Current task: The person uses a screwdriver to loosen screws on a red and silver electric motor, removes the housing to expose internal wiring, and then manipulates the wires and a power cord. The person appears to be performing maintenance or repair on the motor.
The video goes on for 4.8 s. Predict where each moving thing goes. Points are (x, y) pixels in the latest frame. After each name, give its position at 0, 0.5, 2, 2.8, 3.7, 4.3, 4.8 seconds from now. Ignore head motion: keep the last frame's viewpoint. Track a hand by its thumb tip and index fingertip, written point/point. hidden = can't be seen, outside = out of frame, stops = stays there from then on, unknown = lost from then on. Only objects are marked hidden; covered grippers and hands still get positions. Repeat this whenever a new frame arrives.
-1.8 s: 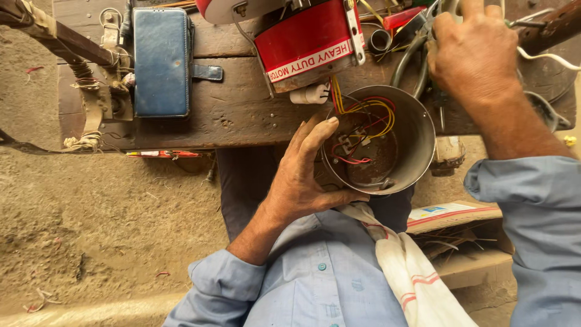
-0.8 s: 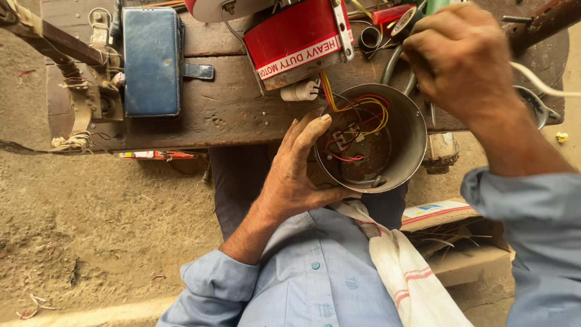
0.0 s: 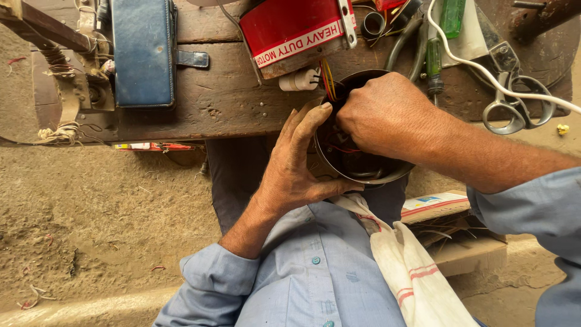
round metal motor housing: (365, 156) (367, 163) (383, 138) (372, 156) (378, 151) (381, 146) (376, 146)
large green-handled screwdriver: (452, 16) (452, 16) (452, 16) outside (472, 54) (496, 136) (469, 136)
yellow, red and black motor wires: (330, 89) (333, 91) (354, 101) stops
left hand: (355, 191)/(327, 108) (355, 188)/(329, 112) (359, 192)/(345, 119) (355, 223)/(321, 183) (361, 218)/(328, 175) (365, 211)/(331, 172) (366, 212)/(329, 172)
right hand: (357, 126)/(366, 130) (375, 135)/(381, 129) (420, 40)/(426, 20) (414, 48)/(440, 16) (484, 11)/(515, 5) outside/(518, 110) (513, 124)/(471, 110)

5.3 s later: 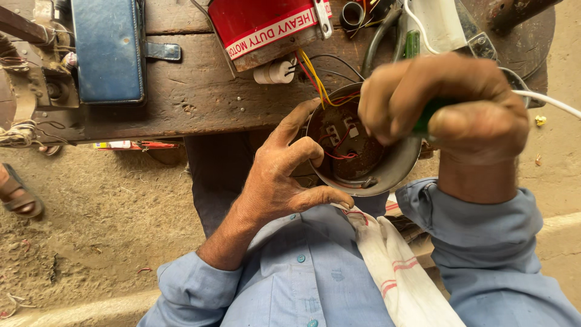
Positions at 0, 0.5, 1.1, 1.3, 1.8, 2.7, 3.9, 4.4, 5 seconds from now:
round metal motor housing: (359, 145) (356, 145) (356, 139) (355, 140) (327, 102) (350, 148) (348, 138) (351, 152) (352, 152)
large green-handled screwdriver: (427, 118) (425, 125) (422, 104) (421, 110) (412, 110) (393, 110) hidden (361, 31) (361, 31)
left hand: (346, 207)/(309, 168) (350, 207)/(311, 168) (347, 200)/(312, 163) (344, 194)/(316, 157) (314, 144)/(311, 138) (339, 201)/(306, 159) (333, 203)/(298, 163) (349, 198)/(311, 159) (362, 192)/(317, 159)
right hand: (439, 120)/(405, 133) (479, 107)/(413, 117) (502, 106)/(435, 95) (479, 82)/(402, 108) unknown

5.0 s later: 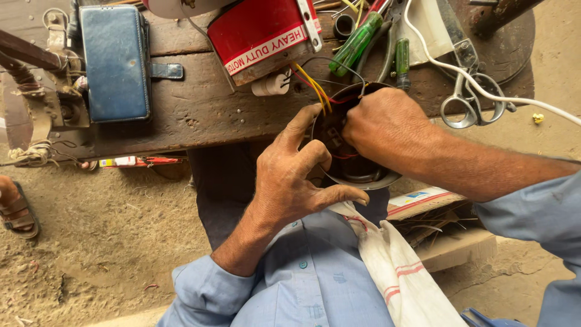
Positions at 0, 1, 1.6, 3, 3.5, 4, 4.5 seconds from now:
round metal motor housing: (352, 159) (358, 191) (333, 198) (316, 200) stops
red electric motor with disc: (261, 36) (261, 36) (261, 36) (258, 9) outside outside outside
yellow, red and black motor wires: (325, 96) (314, 101) (314, 101) (312, 92) (304, 48) (279, 60) (280, 63)
left hand: (364, 199)/(318, 167) (338, 237)/(316, 204) (305, 203)/(295, 190) (285, 65)/outside outside outside outside
right hand: (367, 140)/(375, 138) (380, 231)/(386, 193) (356, 234)/(350, 223) (337, 66)/(336, 53) (329, 70)/(326, 62) (318, 73)/(319, 69) (316, 77)/(318, 74)

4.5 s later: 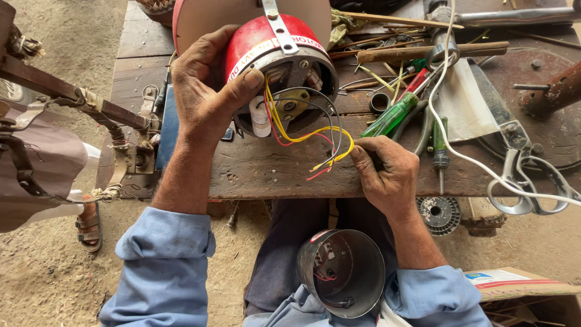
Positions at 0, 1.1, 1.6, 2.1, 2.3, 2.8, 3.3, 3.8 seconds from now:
red electric motor with disc: (277, 62) (307, 112) (308, 91) stops
yellow, red and black motor wires: (318, 134) (361, 164) (376, 154) (355, 166) (356, 164) (356, 164) (355, 155) (346, 164)
left hand: (258, 79)/(243, 30) (329, 158)/(295, 91) (331, 153)/(291, 77) outside outside outside (215, 211)/(216, 217) (219, 130)/(210, 124)
right hand: (351, 148)/(354, 145) (383, 135)/(384, 127) (410, 132)/(401, 123) (378, 149)/(379, 134) (371, 146)/(372, 133) (379, 140)/(378, 131) (377, 136)/(377, 132) (359, 149)/(360, 140)

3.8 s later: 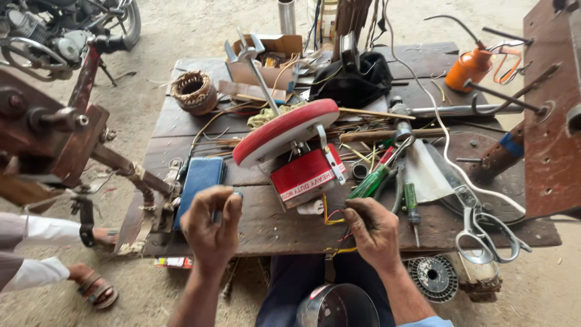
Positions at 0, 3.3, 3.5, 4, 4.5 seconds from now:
yellow, red and black motor wires: (338, 223) (328, 221) (326, 220) (329, 219) (331, 220)
twisted beige power cord: hidden (234, 7) (263, 1) (261, 78) (206, 53)
left hand: (236, 196)/(228, 192) outside outside (136, 45)/(175, 10) (201, 75)/(236, 72)
right hand: (347, 211)/(348, 203) (334, 218)/(339, 206) (335, 215)/(341, 205) (339, 216)/(343, 205) (340, 216)/(344, 205)

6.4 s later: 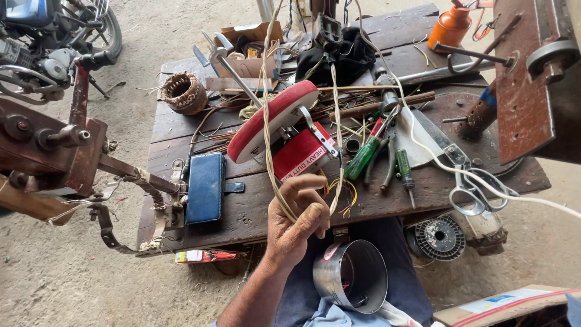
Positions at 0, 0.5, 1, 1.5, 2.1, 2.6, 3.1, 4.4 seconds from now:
yellow, red and black motor wires: (343, 191) (343, 191) (343, 191) (343, 191) (343, 191) (343, 191) (343, 191) (324, 188)
twisted beige power cord: (286, 209) (291, 215) (284, 217) (290, 169) (335, 103) (315, 186) (287, 239) (308, 251)
left hand: (315, 209)/(320, 181) (273, 184)/(292, 161) (269, 205)/(288, 189) (222, 44)/(244, 30) unknown

